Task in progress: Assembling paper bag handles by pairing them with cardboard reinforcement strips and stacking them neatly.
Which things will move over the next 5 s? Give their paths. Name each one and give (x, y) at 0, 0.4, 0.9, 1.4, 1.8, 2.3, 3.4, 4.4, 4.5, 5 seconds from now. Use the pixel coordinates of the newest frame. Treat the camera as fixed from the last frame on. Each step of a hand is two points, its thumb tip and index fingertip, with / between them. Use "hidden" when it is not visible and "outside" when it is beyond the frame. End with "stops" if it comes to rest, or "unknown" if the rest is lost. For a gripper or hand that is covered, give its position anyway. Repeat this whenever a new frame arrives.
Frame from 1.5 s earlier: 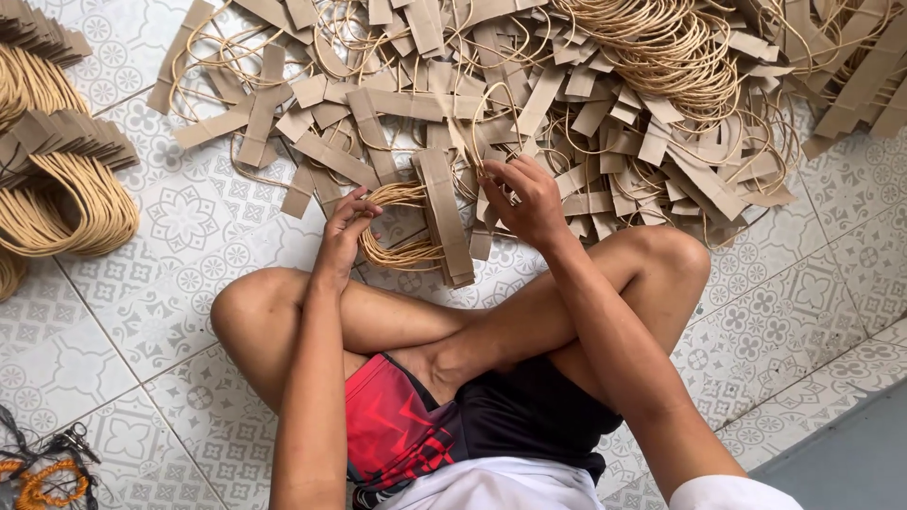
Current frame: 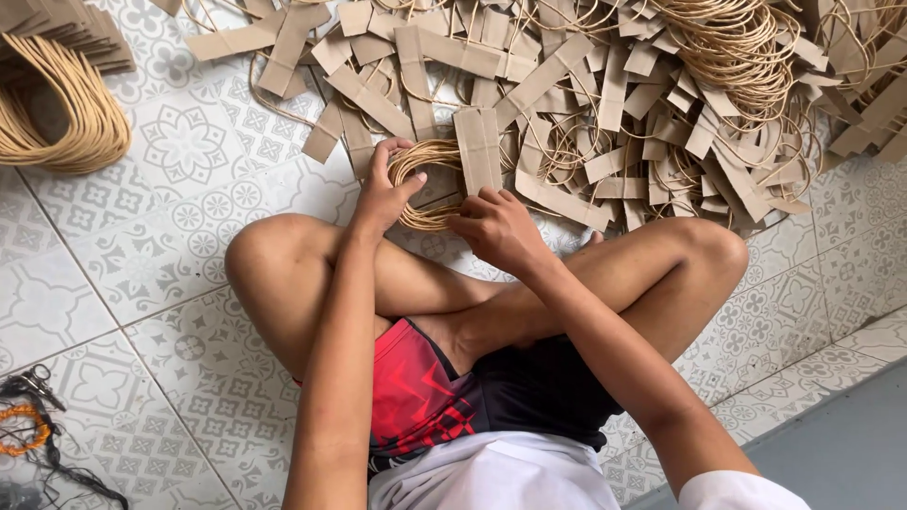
stack of paper bag handles: (448, 176) (444, 181) (451, 181) (451, 192) (443, 194) (444, 196) (486, 197) (493, 180) (492, 179) (478, 197)
twine handle with cardboard strip: (543, 79) (543, 79) (543, 79) (543, 79) (543, 79) (479, 64) (461, 158) (505, 164) (503, 167) (479, 201)
left hand: (425, 179)/(409, 146) (401, 174)/(408, 132) (401, 187)/(409, 143) (403, 184)/(411, 144) (403, 189)/(413, 146) (408, 192)/(414, 150) (442, 164)/(452, 160) (431, 144)/(450, 154) (454, 162)/(458, 169) (434, 158)/(438, 174)
right hand: (449, 220)/(454, 229) (441, 193)/(454, 154) (459, 182)/(472, 117) (554, 149)/(557, 116) (584, 140)/(576, 122) (584, 129)/(586, 129) (541, 115)/(539, 104) (451, 220)/(458, 228) (448, 227)/(459, 234) (500, 202)/(529, 156)

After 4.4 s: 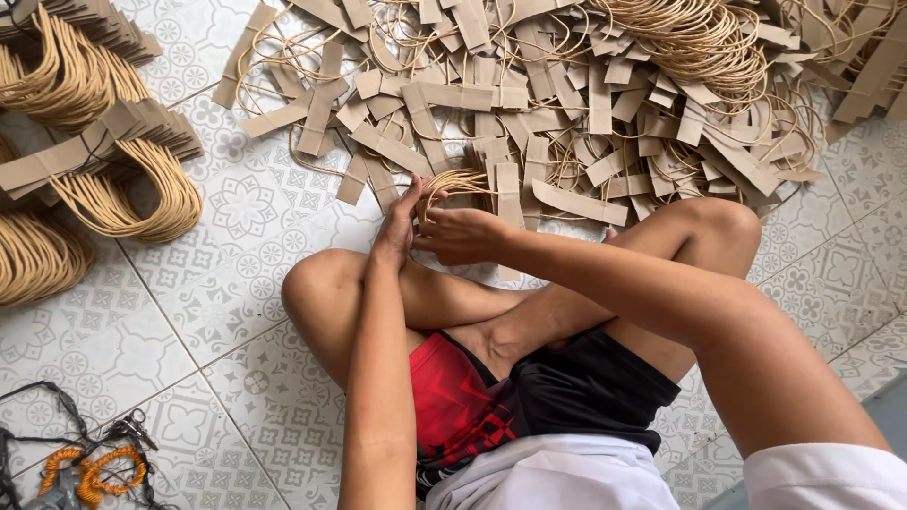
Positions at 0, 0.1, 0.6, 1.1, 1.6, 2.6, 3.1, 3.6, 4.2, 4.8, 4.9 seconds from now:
stack of paper bag handles: (475, 198) (473, 197) (465, 216) (468, 212) (461, 214) (464, 214) (463, 217) (452, 221) stops
twine handle with cardboard strip: (505, 195) (504, 198) (491, 230) hidden hidden hidden hidden hidden hidden hidden hidden
twine handle with cardboard strip: (580, 204) (580, 204) (580, 204) (580, 204) (580, 204) (580, 204) (580, 204) (580, 204) (548, 193) (554, 189) (547, 198)
left hand: (412, 173)/(435, 183) (435, 186)/(443, 194) (422, 188)/(429, 203) (439, 200)/(434, 195) (430, 200)/(430, 177) (440, 210)/(429, 190) (434, 211)/(425, 188) (433, 209)/(425, 185) (424, 199)/(409, 177) stops
right hand: (441, 238)/(449, 246) (440, 245)/(451, 250) (484, 216)/(502, 171) (482, 204)/(501, 157) (460, 208)/(459, 138) (468, 203)/(459, 146) (456, 206)/(467, 134) (522, 178)/(536, 131) (539, 149)/(543, 145) (542, 131)/(565, 134) (543, 135)/(570, 131)

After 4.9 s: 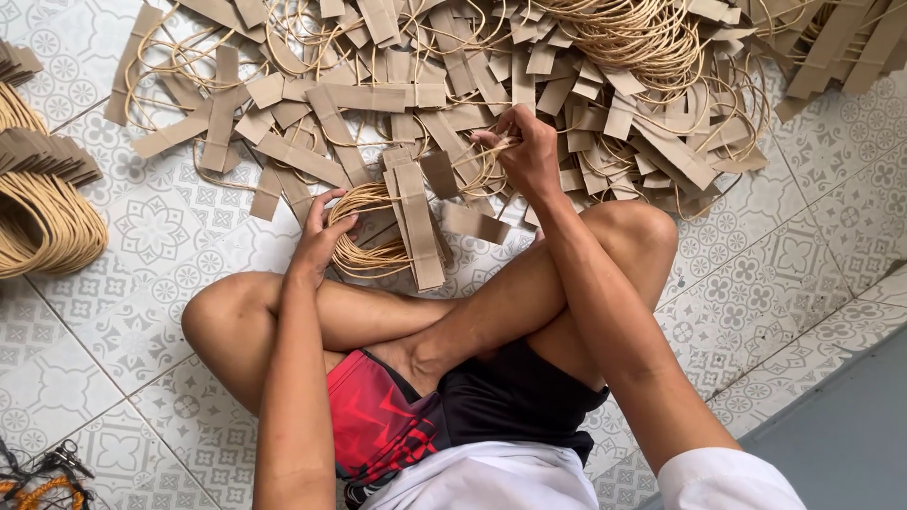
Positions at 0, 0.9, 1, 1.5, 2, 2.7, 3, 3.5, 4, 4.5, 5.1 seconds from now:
twine handle with cardboard strip: (472, 210) (451, 179) (437, 189) (387, 191) (400, 191) (391, 172) (400, 177) hidden hidden hidden hidden
left hand: (353, 215)/(339, 191) (352, 211)/(335, 182) (352, 210)/(337, 183) (346, 205)/(337, 195) (347, 203)/(336, 204) (353, 229)/(348, 192) (350, 230)/(348, 190) (349, 231)/(354, 180) (348, 228)/(358, 185) (350, 224)/(359, 182) (356, 221)/(338, 177)
right hand: (467, 137)/(495, 131) (480, 165)/(481, 143) (470, 173)/(463, 159) (349, 228)/(339, 211) (342, 237)/(331, 188) (395, 203)/(401, 160) (402, 211)/(424, 164) (407, 211)/(391, 148) (402, 209)/(384, 141) (403, 198)/(378, 135) (413, 200)/(380, 133)

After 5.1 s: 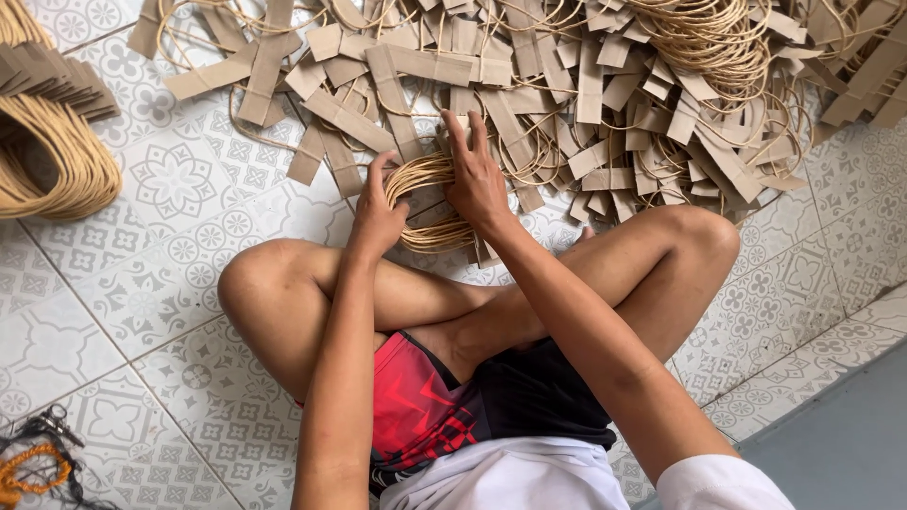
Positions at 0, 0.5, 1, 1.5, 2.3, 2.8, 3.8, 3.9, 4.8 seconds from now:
left hand: (405, 201)/(394, 152) (401, 193)/(395, 167) (403, 193)/(397, 167) (406, 197)/(402, 164) (410, 203)/(403, 160) (411, 201)/(401, 164) (428, 223)/(418, 162) (426, 220)/(415, 159) (412, 218)/(388, 174)
right hand: (462, 186)/(445, 112) (438, 211)/(478, 133) (468, 248)/(481, 174) (545, 195)/(521, 215) (443, 200)/(446, 101) (459, 164)/(419, 108) (444, 200)/(418, 114) (445, 197)/(419, 128) (449, 187)/(424, 137)

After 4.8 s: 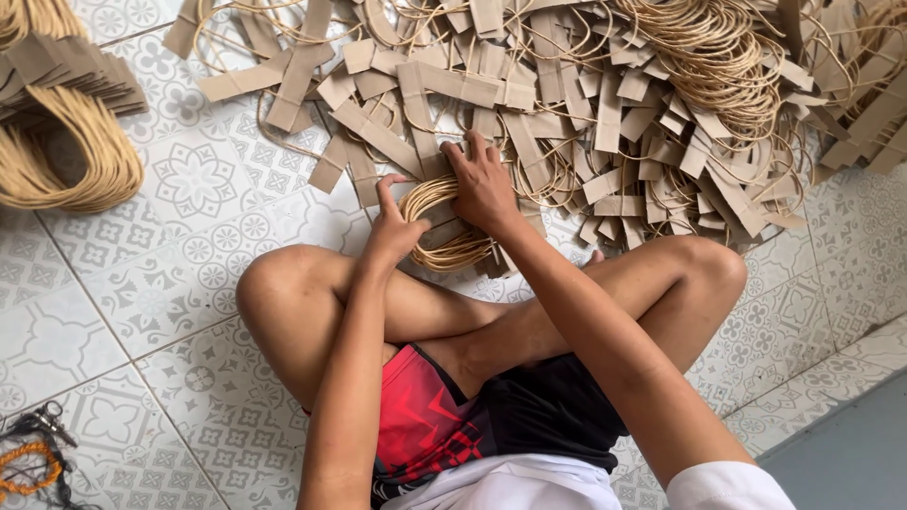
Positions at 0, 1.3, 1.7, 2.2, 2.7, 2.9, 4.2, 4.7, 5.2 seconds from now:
twine handle with cardboard strip: (419, 116) (419, 116) (469, 115) (644, 162) (572, 198) (509, 209) hidden hidden hidden
left hand: (430, 227)/(408, 182) (414, 212)/(395, 173) (421, 218)/(401, 173) (425, 218)/(425, 180) (435, 209)/(414, 173) (427, 197)/(412, 173) (405, 220)/(412, 185) (414, 222)/(422, 188) (404, 224)/(410, 193)
right hand: (467, 198)/(446, 147) (534, 196)/(530, 191) (628, 133)/(622, 132) (636, 138)/(629, 141) (570, 187)/(572, 163) (444, 248)/(434, 226) (465, 217)/(463, 155) (468, 208)/(455, 146) (468, 214)/(457, 147)

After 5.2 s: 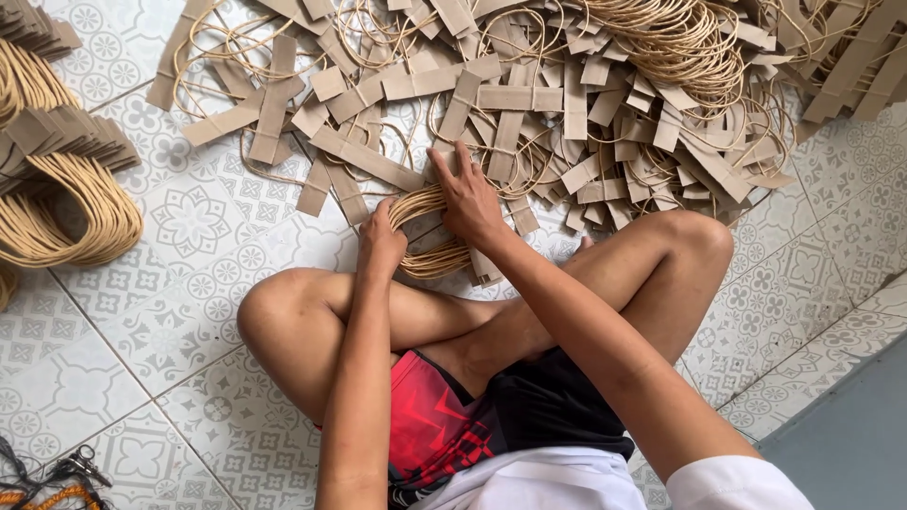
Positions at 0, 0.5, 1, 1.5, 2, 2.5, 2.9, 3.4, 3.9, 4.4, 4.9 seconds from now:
stack of paper bag handles: (442, 227) (443, 223) (445, 225) (439, 222) (431, 230) (428, 220) stops
twine handle with cardboard strip: (506, 139) (506, 139) (506, 139) (506, 139) (517, 131) (510, 95) (539, 108) (526, 122) (579, 148) (537, 149) (482, 145)
left hand: (394, 231)/(396, 201) (391, 228)/(396, 206) (410, 223)/(398, 195) (403, 219)/(388, 190) (389, 226)/(380, 187) (378, 225)/(377, 187) (378, 225)/(380, 188) (381, 224)/(384, 191) (384, 221)/(380, 185) (382, 221)/(372, 191) (496, 160)/(485, 153)
right hand: (453, 213)/(432, 150) (456, 206)/(436, 151) (440, 191)/(449, 126) (500, 207)/(499, 184) (532, 153)/(533, 150) (584, 126)/(573, 114) (597, 84)/(596, 68) (596, 61)/(600, 40) (573, 103)/(596, 43) (536, 140)/(533, 103) (535, 141)/(531, 113)

